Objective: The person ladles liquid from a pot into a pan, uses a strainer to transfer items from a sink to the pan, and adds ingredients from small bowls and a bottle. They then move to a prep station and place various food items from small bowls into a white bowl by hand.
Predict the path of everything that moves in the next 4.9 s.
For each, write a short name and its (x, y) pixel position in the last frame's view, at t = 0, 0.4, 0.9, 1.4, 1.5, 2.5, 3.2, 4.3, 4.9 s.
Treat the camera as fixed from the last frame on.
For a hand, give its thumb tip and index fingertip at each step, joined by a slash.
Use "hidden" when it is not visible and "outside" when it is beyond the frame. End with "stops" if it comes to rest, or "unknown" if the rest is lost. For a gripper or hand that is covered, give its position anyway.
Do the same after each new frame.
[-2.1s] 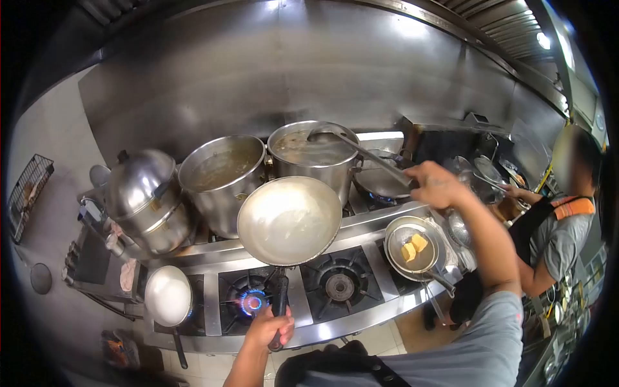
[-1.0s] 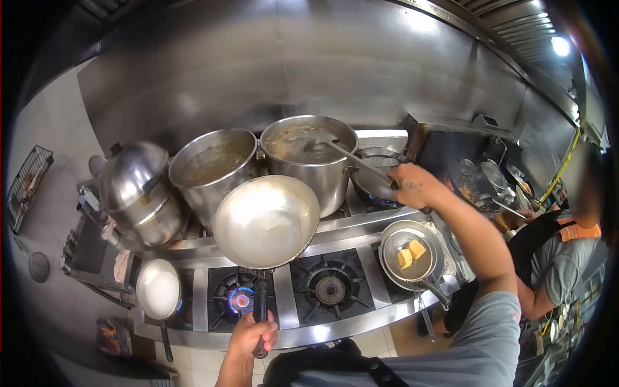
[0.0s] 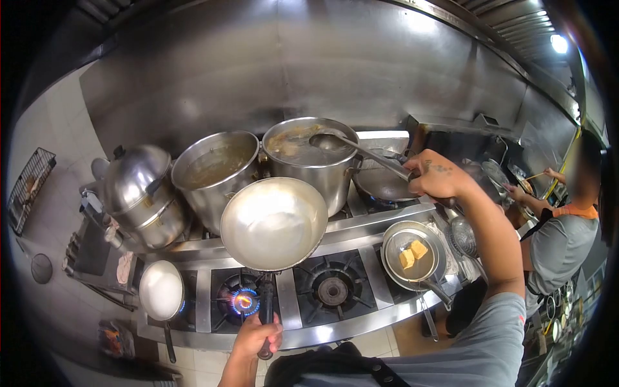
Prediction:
large frying pan with black handle: (274, 224) (275, 226) (285, 226) (287, 225) (283, 226) (241, 271) (279, 225) (263, 231) (235, 282)
long steel ladle: (369, 155) (360, 163) (356, 151) (346, 154) (338, 162) (287, 287) (349, 159) (306, 209) (285, 302)
left hand: (279, 326)/(274, 320) (281, 327)/(276, 321) (287, 319)/(282, 316) (289, 305)/(285, 302) (286, 305)/(282, 302) (249, 342)/(245, 340) (285, 315)/(280, 310) (270, 305)/(262, 312) (246, 350)/(240, 353)
right hand: (418, 185)/(412, 182) (377, 178)/(378, 181) (375, 130)/(372, 139) (378, 135)/(369, 148) (378, 150)/(366, 162) (339, 369)/(339, 352) (369, 185)/(372, 189) (360, 213)/(343, 218) (328, 379)/(331, 360)

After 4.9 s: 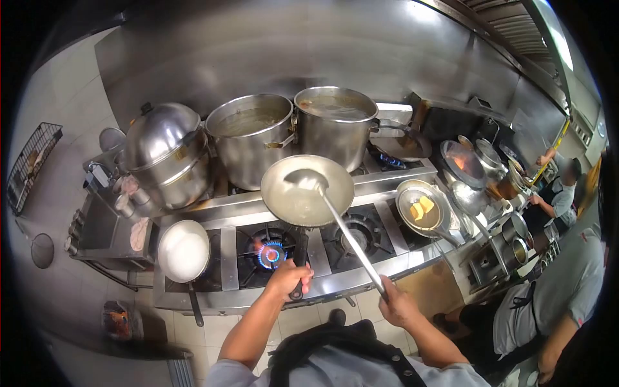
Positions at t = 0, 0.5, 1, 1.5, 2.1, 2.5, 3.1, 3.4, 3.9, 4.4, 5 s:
large frying pan with black handle: (306, 198) (319, 174) (333, 162) (335, 159) (323, 173) (308, 199) (326, 171) (333, 164) (333, 160) (329, 155) (287, 212)
long steel ladle: (340, 223) (381, 115) (380, 111) (385, 97) (374, 174) (346, 226) (386, 109) (381, 109) (378, 100) (383, 117) (325, 226)
left hand: (312, 269)/(307, 273) (332, 252)/(326, 252) (353, 230)/(348, 233) (354, 225)/(349, 223) (333, 239)/(327, 242) (318, 275)/(313, 274) (342, 251)/(336, 248) (351, 237)/(346, 235) (351, 225)/(346, 225) (340, 220)/(336, 220) (301, 287)/(298, 285)
right hand: (382, 296)/(385, 273) (410, 150)/(407, 149) (395, 111)/(397, 113) (411, 86)/(402, 95) (407, 197)/(399, 199) (389, 304)/(391, 280) (404, 132)/(406, 135) (389, 117)/(392, 120) (403, 86)/(394, 95) (420, 118)/(405, 127) (350, 286)/(346, 267)

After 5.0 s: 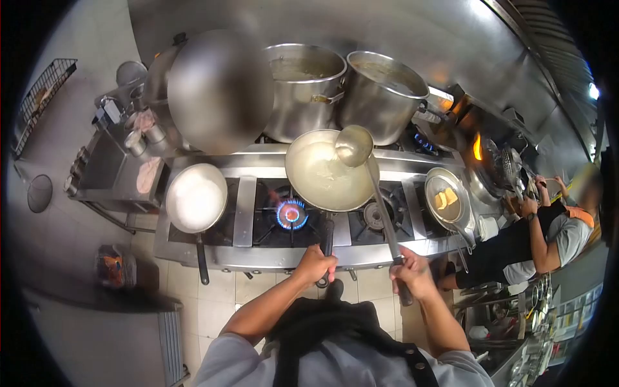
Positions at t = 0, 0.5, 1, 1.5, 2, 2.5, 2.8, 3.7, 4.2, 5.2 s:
large frying pan with black handle: (330, 174) (291, 208) (289, 207) stops
long steel ladle: (379, 198) (328, 222) (339, 147) (441, 93) (448, 79) (451, 87) (452, 91) (434, 74) (321, 123) (282, 219)
left hand: (337, 259)/(333, 257) (299, 284)/(297, 283) (292, 279)/(290, 282) (296, 276)/(293, 272) (295, 276)/(293, 274) (269, 286)/(268, 288) (259, 329)/(255, 332) (264, 367)/(266, 369) (195, 344)/(198, 350) (188, 273)/(190, 278)
right hand: (396, 268)/(391, 246) (359, 295)/(361, 277) (407, 235)/(387, 216) (436, 109)/(437, 113) (466, 71)/(450, 77) (454, 78)/(455, 80) (449, 82)/(450, 84) (469, 56)/(450, 62) (417, 103)/(372, 109) (289, 299)/(300, 285)

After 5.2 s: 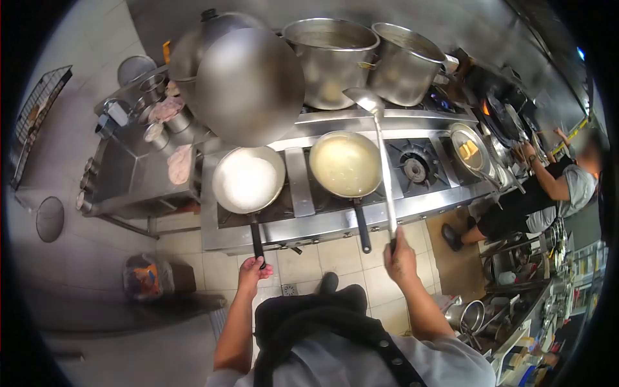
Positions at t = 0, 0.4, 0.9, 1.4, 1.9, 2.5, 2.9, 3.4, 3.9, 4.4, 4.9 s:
long steel ladle: (384, 164) (345, 165) (326, 12) hidden hidden hidden (323, 35) stops
long-handled mesh skimmer: (49, 219) (49, 219) (49, 219) (49, 219) (48, 214) (49, 226) (133, 153) (253, 158) (249, 160) (240, 180) (240, 173)
left hand: (262, 253)/(263, 258) (263, 256)/(267, 259) (199, 234)/(202, 235) (54, 213)/(55, 215) (33, 204)/(31, 216) (43, 201)/(42, 205) (135, 178)/(132, 166) (258, 243)/(258, 250) (251, 245)/(252, 252) (245, 246)/(244, 254) (241, 246)/(241, 254)
right hand: (388, 245)/(396, 228) (348, 243)/(348, 241) (344, 39)/(351, 31) (335, 50)/(335, 38) (205, 93)/(223, 80) (120, 131)/(108, 111) (210, 181)/(209, 162) (310, 234)/(309, 239) (315, 216)/(312, 207) (290, 234)/(289, 238) (293, 231)/(291, 233)

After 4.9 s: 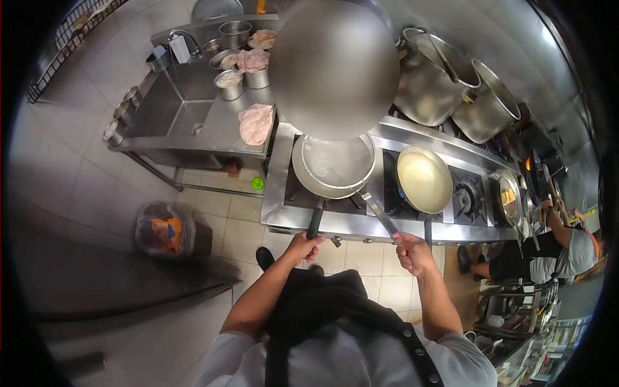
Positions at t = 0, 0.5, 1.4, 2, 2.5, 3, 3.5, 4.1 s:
long-handled mesh skimmer: (338, 157) (367, 145) (345, 140) (323, 124) (335, 129) (348, 132) (190, 92) (169, 124)
left hand: (324, 234)/(318, 241) (325, 229)/(318, 238) (324, 233)/(322, 236) (323, 239)/(323, 240) (321, 234)/(320, 241) (325, 233)/(319, 240) (318, 239)/(319, 242) (307, 245)/(312, 242)
right hand: (399, 234)/(395, 236) (416, 235)/(411, 236) (406, 227)/(401, 229) (402, 213)/(396, 212) (406, 216)/(399, 216) (417, 222)/(411, 221) (281, 137)/(275, 140) (199, 142)/(200, 136)

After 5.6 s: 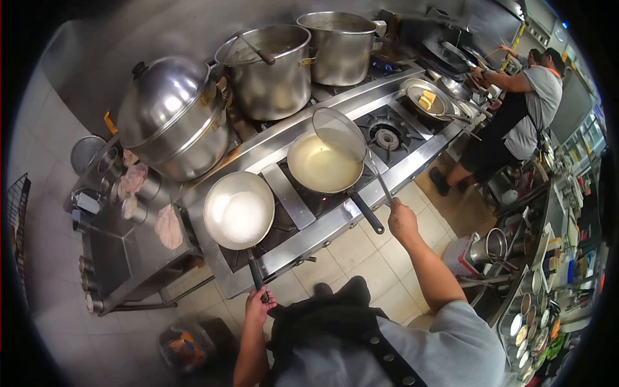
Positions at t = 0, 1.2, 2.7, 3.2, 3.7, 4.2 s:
small frying pan with black handle: (239, 211) (239, 212) (238, 212) (231, 216) (211, 213) (209, 211)
long-handled mesh skimmer: (339, 135) (321, 148) (323, 162) (233, 164) (92, 271) (109, 283)
left hand: (263, 285)/(265, 285) (260, 288)/(264, 286) (259, 292)/(262, 291) (262, 292)/(266, 290) (240, 301)/(245, 298) (229, 299)/(235, 299)
right hand: (395, 206)/(395, 204) (389, 211)/(386, 217) (398, 207)/(395, 212) (354, 223)/(351, 228) (121, 261)/(120, 257) (129, 266)/(130, 263)

